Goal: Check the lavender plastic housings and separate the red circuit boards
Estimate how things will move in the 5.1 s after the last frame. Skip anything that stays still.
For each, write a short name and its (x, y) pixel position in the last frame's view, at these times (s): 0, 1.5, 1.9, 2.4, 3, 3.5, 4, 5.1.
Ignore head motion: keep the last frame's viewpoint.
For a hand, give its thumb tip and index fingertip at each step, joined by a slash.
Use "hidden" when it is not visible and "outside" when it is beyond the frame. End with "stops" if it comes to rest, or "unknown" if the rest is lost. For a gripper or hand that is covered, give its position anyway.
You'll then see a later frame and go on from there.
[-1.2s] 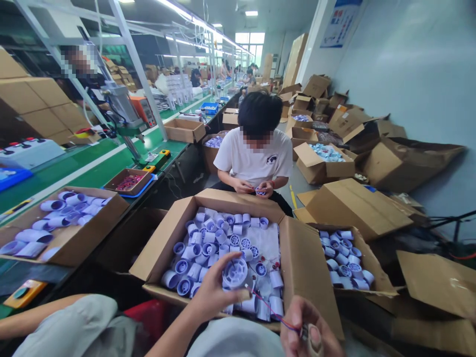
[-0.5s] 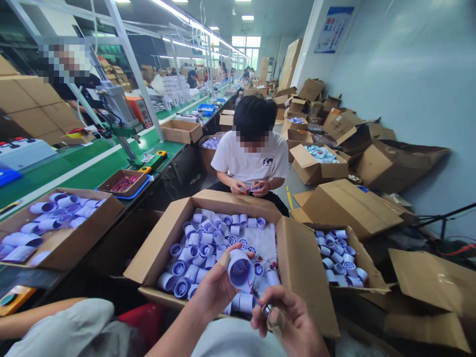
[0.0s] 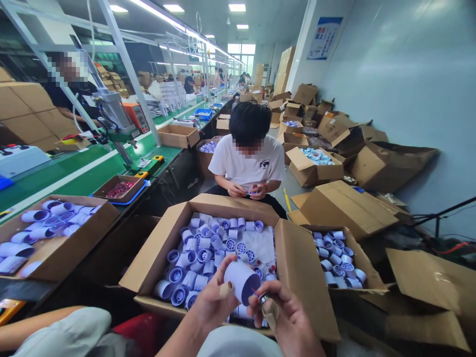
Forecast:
lavender plastic housing: (242, 282) (260, 300) (262, 303) (259, 294) (258, 288) (260, 300) (261, 311) (249, 293)
left hand: (231, 289)/(235, 260) (262, 316)/(266, 284) (258, 316)/(269, 286) (251, 289)/(257, 285) (251, 262)/(250, 250) (264, 271)/(267, 278) (265, 274)/(267, 290) (246, 261)/(253, 272)
right hand: (268, 303)/(260, 295) (270, 312)/(260, 297) (278, 314)/(263, 296) (283, 309)/(267, 296) (274, 301)/(260, 291) (276, 303)/(260, 294) (270, 302)/(258, 287) (249, 295)/(245, 272)

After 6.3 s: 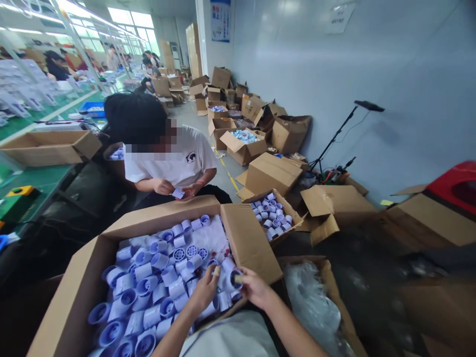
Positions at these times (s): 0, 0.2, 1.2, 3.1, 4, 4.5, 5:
lavender plastic housing: (234, 280) (261, 233) hidden hidden hidden hidden hidden
left hand: (221, 268)/(221, 271) (222, 274)/(217, 289) (223, 268)/(227, 280) (185, 294)/(178, 295) (186, 294)/(176, 291) (170, 320)/(168, 302) (161, 295)/(168, 302)
right hand: (235, 277)/(236, 271) (263, 234)/(265, 238) (225, 263)/(221, 264) unknown

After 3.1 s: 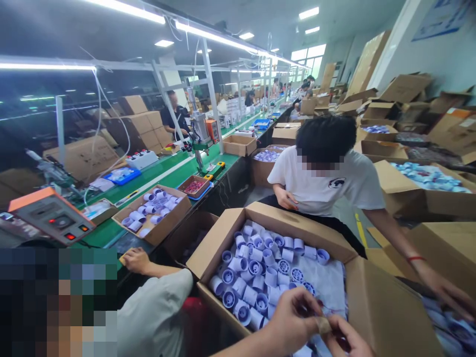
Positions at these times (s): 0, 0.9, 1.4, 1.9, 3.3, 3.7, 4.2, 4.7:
left hand: (338, 329)/(316, 315) (325, 323)/(305, 304) (317, 336)/(313, 314) (317, 304)/(314, 314) (323, 335)/(321, 338) (325, 332)/(321, 337) (329, 329)/(313, 325) (324, 338)/(313, 324)

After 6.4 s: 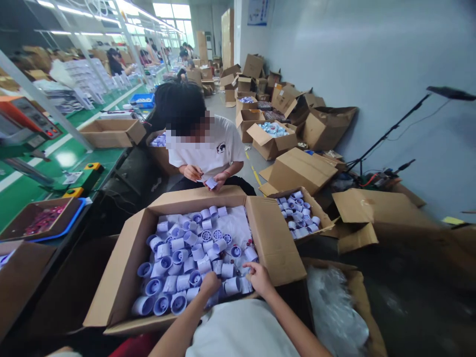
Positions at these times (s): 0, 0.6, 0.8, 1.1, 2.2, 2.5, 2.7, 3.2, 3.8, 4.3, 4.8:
lavender plastic housing: hidden hidden hidden hidden (210, 251) (212, 250) (211, 253) (213, 263) (215, 267) (212, 260) (217, 264)
small red circuit board with wires: hidden (224, 261) (226, 262) (233, 262) (241, 268) (234, 260) (235, 263) (229, 271) (230, 273) (229, 271) hidden
right hand: (249, 277)/(240, 269) (233, 270)/(225, 254) (230, 268)/(222, 255) (234, 265)/(226, 263) (250, 269)/(233, 262) (243, 264)/(227, 255) (245, 266)/(227, 255) (240, 272)/(223, 265) (243, 272)/(225, 265) (241, 271)/(225, 268) (233, 264)/(225, 268)

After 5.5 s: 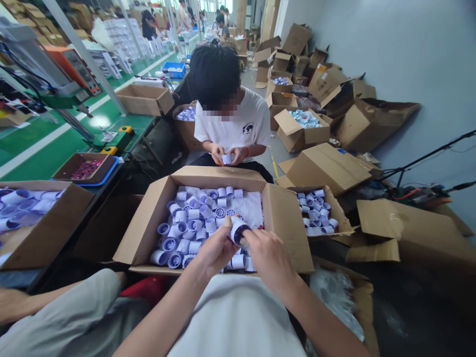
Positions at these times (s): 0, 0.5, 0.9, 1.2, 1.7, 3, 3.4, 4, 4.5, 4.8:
lavender plastic housing: (239, 230) (239, 233) (243, 233) (244, 235) (244, 243) (244, 237) (242, 238) (243, 242) (240, 247) (241, 248)
left hand: (231, 217)/(239, 217) (237, 219)/(244, 222) (240, 221)/(244, 216) (241, 220)/(245, 219) (243, 221)/(246, 233) (239, 217)/(247, 219) (240, 216)/(250, 225) (247, 220)/(251, 230) (248, 230)/(247, 235) (250, 231)/(248, 238)

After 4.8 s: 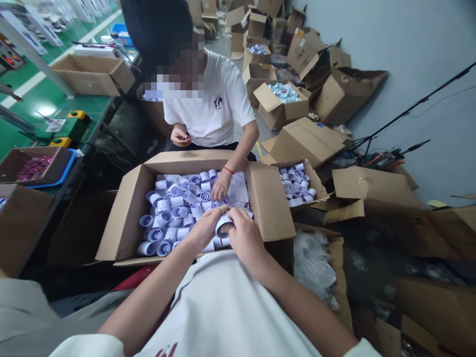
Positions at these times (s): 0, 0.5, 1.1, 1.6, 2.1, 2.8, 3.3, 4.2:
lavender plastic housing: (225, 226) (225, 222) (227, 221) (228, 221) (233, 226) (231, 227) (233, 213) (259, 220)
small red circuit board with wires: hidden hidden hidden (228, 221) hidden hidden (233, 212) hidden
left hand: (231, 209)/(230, 216) (231, 207)/(231, 209) (232, 201)/(235, 208) (235, 197)/(241, 206) (238, 201)/(236, 211) (237, 205)/(237, 213) (238, 192)/(244, 202) (244, 209)/(240, 214)
right hand: (235, 223)/(225, 220) (235, 222)/(226, 216) (233, 222)/(231, 217) (235, 227)/(233, 215) (241, 225)/(230, 207) (238, 224)/(228, 217) (243, 227)/(240, 204) (263, 215)/(263, 212)

